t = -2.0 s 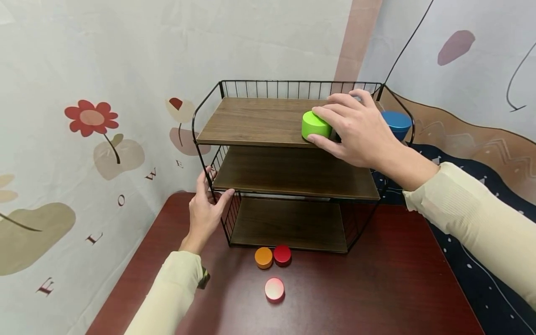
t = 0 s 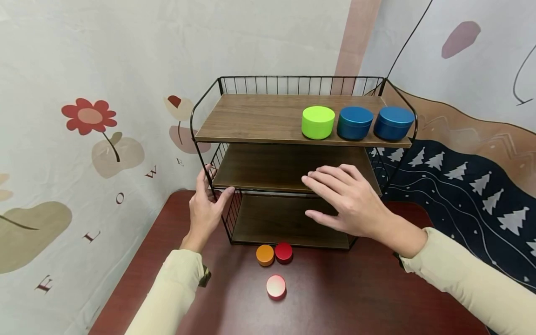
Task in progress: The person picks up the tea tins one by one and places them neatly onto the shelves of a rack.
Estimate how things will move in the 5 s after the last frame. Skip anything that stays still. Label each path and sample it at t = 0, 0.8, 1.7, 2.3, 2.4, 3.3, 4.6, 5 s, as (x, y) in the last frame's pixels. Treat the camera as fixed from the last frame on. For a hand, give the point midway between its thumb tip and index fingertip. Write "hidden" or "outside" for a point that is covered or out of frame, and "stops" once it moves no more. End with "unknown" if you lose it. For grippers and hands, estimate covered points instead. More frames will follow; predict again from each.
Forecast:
right hand: (297, 196) (286, 222) (276, 256) (270, 275) (269, 280) (265, 291) (268, 287) (270, 285)

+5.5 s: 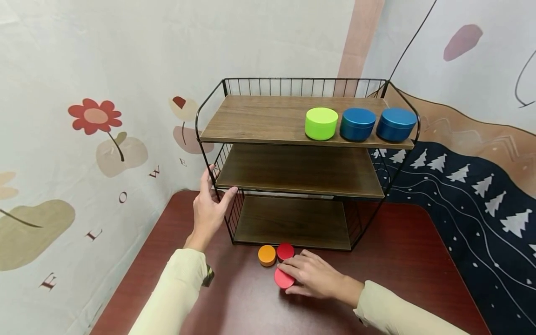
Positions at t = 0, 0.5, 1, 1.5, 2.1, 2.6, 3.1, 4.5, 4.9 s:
red round tea tin: (285, 277) (288, 273) (289, 257) (283, 232) (277, 208) (275, 180) (277, 150) (282, 124) (282, 123)
right hand: (275, 282) (277, 277) (279, 261) (273, 236) (267, 211) (265, 183) (265, 153) (270, 123) (269, 120)

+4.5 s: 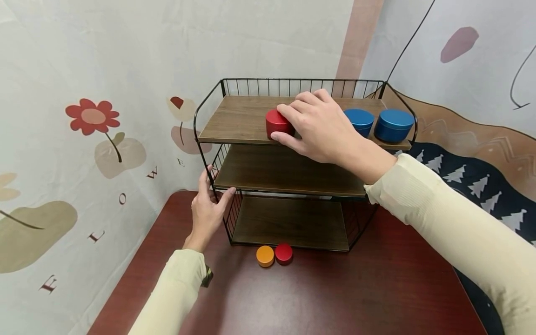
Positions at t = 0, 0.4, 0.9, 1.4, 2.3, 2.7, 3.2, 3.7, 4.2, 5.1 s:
right hand: (268, 124) (268, 121) (260, 143) (266, 191) (273, 232) (270, 244) (273, 250) (273, 254) stops

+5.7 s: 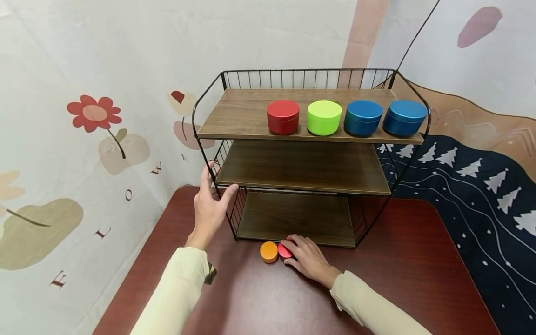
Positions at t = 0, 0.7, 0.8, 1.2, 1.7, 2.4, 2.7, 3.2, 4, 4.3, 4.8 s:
red round tea tin: (286, 250) (282, 250) (281, 250) (277, 249) (273, 245) (268, 227) (264, 212) (254, 183) (241, 126) (242, 118) (246, 117)
right hand: (275, 253) (271, 254) (270, 254) (266, 255) (261, 252) (255, 236) (252, 221) (241, 191) (225, 134) (226, 125) (230, 122)

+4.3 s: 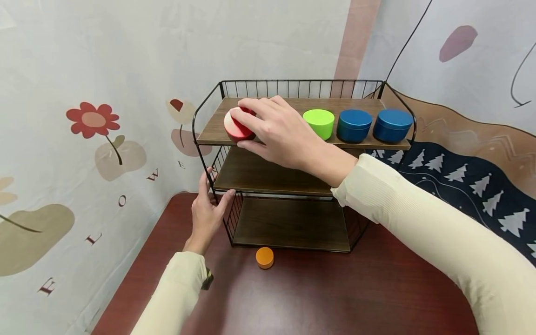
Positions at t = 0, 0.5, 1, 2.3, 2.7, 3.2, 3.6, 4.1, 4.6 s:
right hand: (226, 130) (229, 127) (233, 127) (246, 166) (252, 195) (254, 220) (260, 234) (263, 249) (260, 256)

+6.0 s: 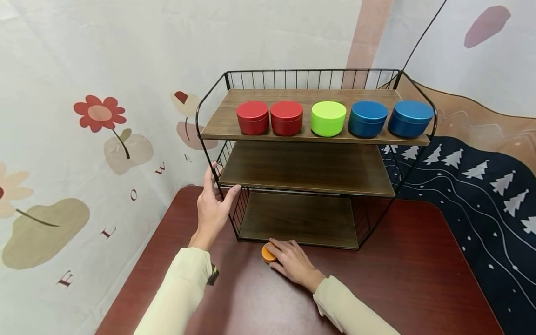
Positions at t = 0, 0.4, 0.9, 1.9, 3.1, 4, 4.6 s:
orange round tea tin: (271, 253) (271, 253) (272, 254) (268, 275) (256, 284) (242, 261) (220, 223)
right hand: (259, 256) (260, 256) (261, 257) (258, 280) (247, 289) (233, 261) (213, 223)

